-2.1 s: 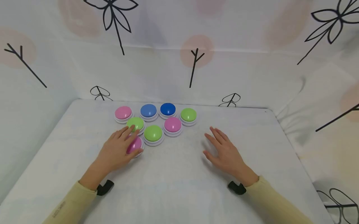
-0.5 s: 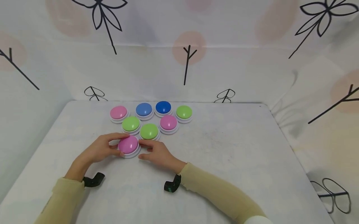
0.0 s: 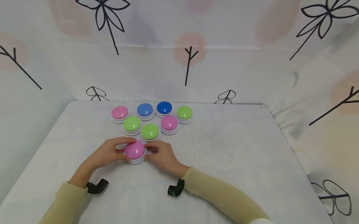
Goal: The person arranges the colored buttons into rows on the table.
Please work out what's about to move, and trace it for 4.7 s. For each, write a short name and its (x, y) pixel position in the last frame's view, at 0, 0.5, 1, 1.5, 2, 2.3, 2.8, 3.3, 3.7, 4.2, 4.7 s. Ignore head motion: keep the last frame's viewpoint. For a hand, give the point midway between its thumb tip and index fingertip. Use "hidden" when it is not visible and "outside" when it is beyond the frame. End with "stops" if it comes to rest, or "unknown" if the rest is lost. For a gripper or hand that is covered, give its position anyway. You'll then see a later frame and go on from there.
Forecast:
pink push button with white base: (135, 151) (144, 154) (154, 154) (165, 152) (170, 152) stops
left hand: (138, 151) (148, 154) (158, 154) (169, 152) (173, 152) (175, 152) (173, 150) (167, 146) (158, 138) (155, 134) (154, 132)
right hand: (148, 151) (155, 153) (164, 152) (176, 151) (180, 151) (181, 151) (181, 149) (182, 146) (174, 138) (159, 132) (159, 133)

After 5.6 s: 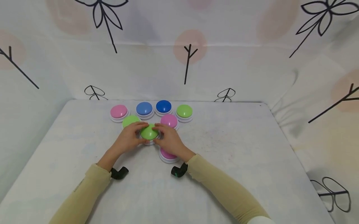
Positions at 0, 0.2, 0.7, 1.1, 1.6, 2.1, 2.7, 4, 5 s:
green push button with white base: (149, 133) (148, 136) (145, 141) (148, 148) (159, 156) (179, 157) (193, 149) (194, 151) (194, 153)
left hand: (153, 134) (153, 136) (149, 140) (152, 148) (163, 155) (182, 156) (195, 148) (197, 150) (197, 153)
right hand: (158, 135) (157, 137) (154, 140) (156, 147) (168, 155) (188, 158) (202, 150) (203, 151) (204, 153)

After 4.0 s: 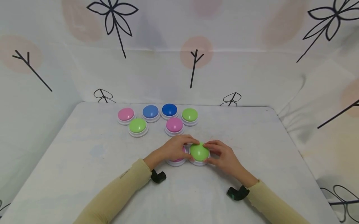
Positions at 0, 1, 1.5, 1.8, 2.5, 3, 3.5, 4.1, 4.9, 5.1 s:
left hand: (202, 153) (202, 156) (202, 154) (198, 148) (179, 127) (171, 120) (173, 122) (176, 126) stops
right hand: (208, 155) (209, 157) (210, 153) (209, 148) (197, 132) (184, 119) (182, 121) (181, 126) stops

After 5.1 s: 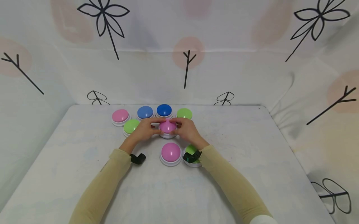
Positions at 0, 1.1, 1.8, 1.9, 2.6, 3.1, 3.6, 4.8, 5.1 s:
pink push button with white base: (168, 128) (175, 130) (184, 132) (186, 133) (201, 135) (213, 141) (218, 149) (217, 154) (217, 155)
left hand: (169, 126) (177, 128) (186, 130) (188, 130) (204, 133) (216, 140) (221, 148) (220, 153) (220, 153)
right hand: (174, 127) (183, 128) (192, 131) (194, 131) (209, 134) (221, 140) (226, 149) (225, 155) (226, 154)

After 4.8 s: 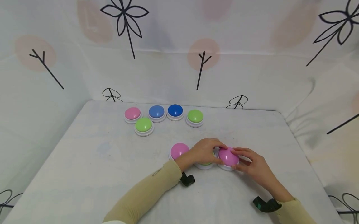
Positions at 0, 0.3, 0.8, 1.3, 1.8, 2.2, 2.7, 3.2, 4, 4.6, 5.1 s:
left hand: (231, 157) (231, 157) (231, 157) (231, 154) (228, 145) (218, 132) (208, 115) (199, 110) (199, 117) stops
right hand: (237, 160) (237, 159) (237, 159) (238, 155) (238, 146) (230, 134) (218, 118) (210, 110) (204, 115) (204, 118) (204, 118)

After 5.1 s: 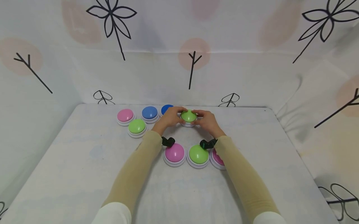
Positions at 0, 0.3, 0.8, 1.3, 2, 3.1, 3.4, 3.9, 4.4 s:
green push button with white base: (188, 118) (189, 118) (190, 117) (192, 115) (201, 118) (224, 134) (231, 138) (241, 144) (244, 150)
left hand: (192, 116) (192, 117) (193, 115) (195, 113) (204, 116) (229, 133) (235, 137) (244, 144) (247, 149)
right hand: (197, 118) (197, 118) (198, 116) (200, 115) (210, 117) (236, 133) (242, 137) (251, 143) (256, 149)

